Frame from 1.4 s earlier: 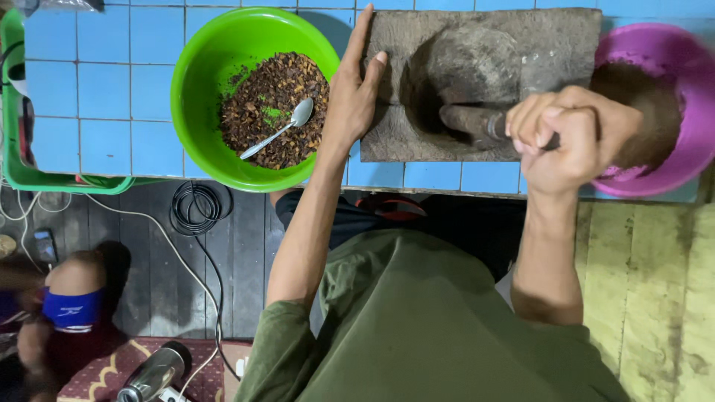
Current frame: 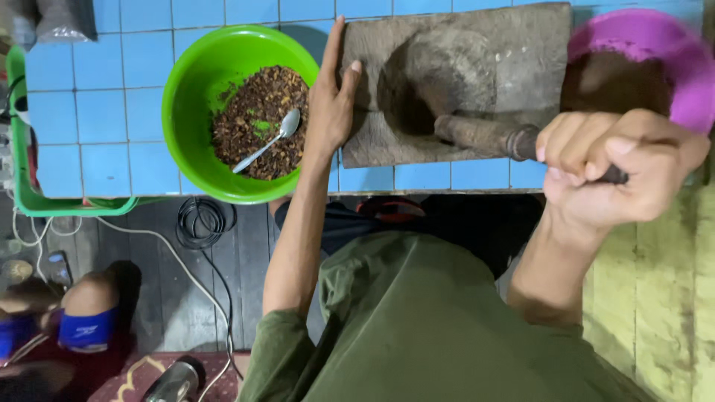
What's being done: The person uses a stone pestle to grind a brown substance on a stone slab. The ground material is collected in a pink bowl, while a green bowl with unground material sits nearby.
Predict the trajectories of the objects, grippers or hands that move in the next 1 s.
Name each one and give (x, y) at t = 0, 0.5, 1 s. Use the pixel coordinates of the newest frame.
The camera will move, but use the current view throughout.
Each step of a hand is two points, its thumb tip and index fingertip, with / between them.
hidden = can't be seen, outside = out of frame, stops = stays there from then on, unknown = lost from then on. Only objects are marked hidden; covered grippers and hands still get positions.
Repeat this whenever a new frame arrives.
dark elongated pestle: (518, 142) (489, 135) (460, 133)
right hand: (618, 144)/(595, 178) (557, 135)/(544, 164) (493, 143)/(491, 165)

